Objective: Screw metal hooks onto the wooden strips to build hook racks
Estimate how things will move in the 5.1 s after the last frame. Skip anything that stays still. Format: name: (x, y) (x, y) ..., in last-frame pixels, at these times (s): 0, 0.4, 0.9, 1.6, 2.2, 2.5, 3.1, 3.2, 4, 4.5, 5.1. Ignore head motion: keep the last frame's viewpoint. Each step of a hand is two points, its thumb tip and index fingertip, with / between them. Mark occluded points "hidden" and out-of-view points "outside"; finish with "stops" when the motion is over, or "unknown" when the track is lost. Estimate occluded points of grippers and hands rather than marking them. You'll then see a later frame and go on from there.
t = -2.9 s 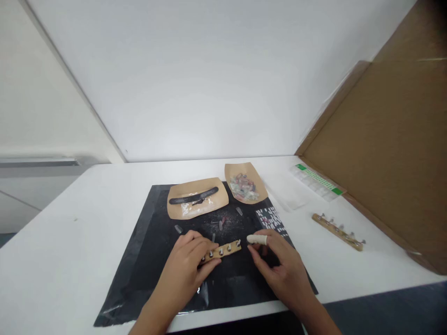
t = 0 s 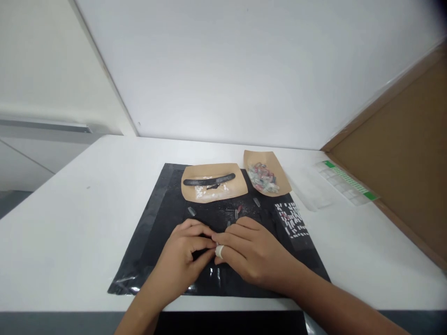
wooden strip with five metal studs: hidden hidden hidden hidden (238, 242) (237, 243) (233, 247) (231, 246) (225, 247) (225, 248) (236, 244)
left hand: (216, 246)/(220, 254) (217, 246)/(222, 254) (218, 246)/(226, 249) (219, 248)/(228, 247) (219, 248)/(223, 244) (221, 250)/(223, 244) (227, 248)/(226, 244) (226, 247)/(226, 246) stops
right hand: (218, 250)/(226, 258) (213, 254)/(226, 255) (211, 262)/(226, 253) (218, 260)/(225, 247) (259, 204)/(257, 209) (288, 183)/(273, 187) (234, 261)/(238, 252) (232, 267)/(237, 255) (225, 262)/(229, 247) (225, 260)/(229, 246) (229, 261)/(231, 243)

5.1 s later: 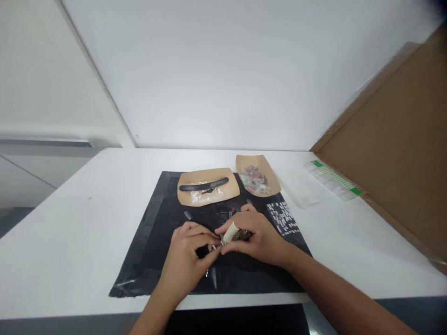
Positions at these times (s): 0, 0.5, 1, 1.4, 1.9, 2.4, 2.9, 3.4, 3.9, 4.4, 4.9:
wooden strip with five metal studs: (228, 242) (219, 246) (225, 244) (227, 245) stops
clear plastic nail tip: (188, 215) (188, 215) (188, 215) (188, 215) (189, 216) (189, 217) (190, 218) (223, 232) (231, 231) (237, 229) (242, 228)
left hand: (219, 246)/(222, 246) (218, 245)/(221, 247) (218, 250)/(218, 243) (215, 256)/(215, 238) (184, 220)/(188, 217) (190, 221)/(190, 217) (190, 220)/(191, 217) (215, 235)/(222, 232) (225, 237)/(231, 231) (231, 241)/(241, 238) (230, 238)/(231, 227)
right hand: (220, 256)/(223, 241) (221, 260)/(220, 241) (221, 257)/(224, 245) (222, 253)/(225, 247) (223, 255)/(229, 247) (223, 255)/(226, 244) (228, 254)/(229, 236) (230, 239)/(230, 230) (234, 238)/(235, 233) (239, 245)/(235, 225) (244, 240)/(246, 217)

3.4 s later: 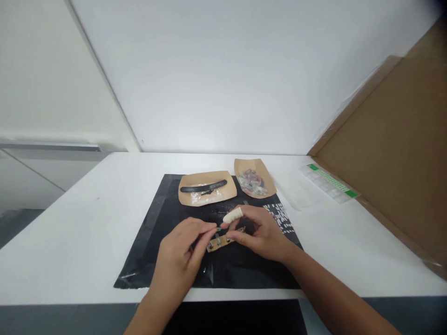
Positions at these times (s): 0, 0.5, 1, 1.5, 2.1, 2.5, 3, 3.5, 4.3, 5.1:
clear plastic nail tip: (218, 228) (226, 226) (232, 226) (237, 225) (237, 230) (236, 229) (236, 229) (232, 232) (228, 237) (228, 237)
left hand: (211, 230)/(217, 228) (220, 232)/(226, 227) (226, 237)/(235, 233) (225, 235)/(226, 224) (227, 243)/(226, 229) (226, 239)/(228, 232) (225, 238)/(228, 233) (224, 238)/(227, 233) (222, 244)/(219, 227) (221, 245)/(218, 223)
right hand: (224, 234)/(225, 226) (227, 232)/(229, 229) (232, 239)/(230, 222) (238, 236)/(240, 215) (240, 238)/(237, 224) (241, 238)/(237, 224) (240, 237)/(237, 224) (236, 242)/(232, 228) (232, 246)/(231, 233) (231, 246)/(228, 232)

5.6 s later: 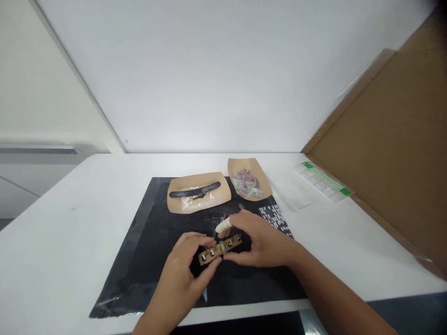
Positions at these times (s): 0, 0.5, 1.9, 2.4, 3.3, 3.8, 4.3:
left hand: (215, 256)/(216, 242) (196, 247)/(205, 239) (220, 235)/(228, 229) (216, 238)/(228, 235) (213, 238)/(228, 231) (219, 235)/(223, 227) (221, 235)/(220, 228)
right hand: (228, 260)/(223, 240) (229, 258)/(226, 237) (226, 227)/(226, 227) (223, 240)/(227, 230) (225, 240)/(224, 230) (225, 242)/(229, 230) (228, 237)/(230, 226)

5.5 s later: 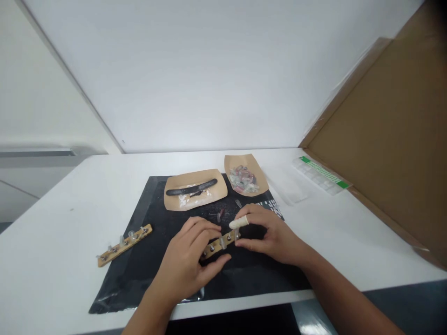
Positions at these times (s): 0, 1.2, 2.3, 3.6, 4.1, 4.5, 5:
left hand: (225, 252)/(224, 237) (221, 247)/(221, 239) (220, 241)/(224, 237) (198, 209)/(208, 198) (212, 216)/(222, 204) (216, 220)/(226, 215) (211, 213)/(216, 209)
right hand: (236, 245)/(234, 229) (231, 248)/(227, 233) (255, 198)/(246, 204) (245, 205)/(240, 207) (228, 215)/(231, 218) (226, 217)/(225, 220) (229, 206)/(233, 210)

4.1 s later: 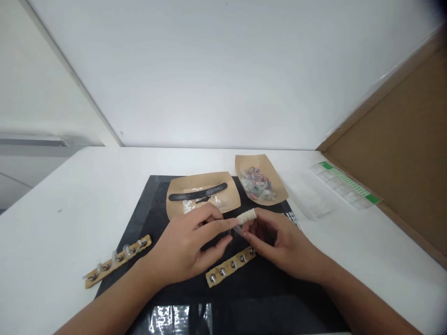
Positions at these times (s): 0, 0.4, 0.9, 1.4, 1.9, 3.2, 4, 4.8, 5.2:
wooden strip with studs and clear tips: (118, 262) (118, 262) (118, 262) (118, 262) (118, 262) (118, 262) (118, 261) (159, 258) (151, 262)
left hand: (225, 237)/(240, 222) (233, 246)/(247, 242) (225, 233)/(232, 230) (227, 239)/(236, 237) (235, 245)/(230, 225) (71, 281)/(91, 255) (100, 276)/(92, 247) (148, 275)/(141, 254) (135, 281)/(132, 270)
right hand: (243, 234)/(246, 237) (245, 242)/(242, 243) (246, 223)/(249, 227) (233, 243)/(239, 227) (236, 255)/(236, 225) (241, 236)/(240, 216) (243, 236)/(241, 218) (212, 251)/(211, 233) (154, 279)/(164, 264)

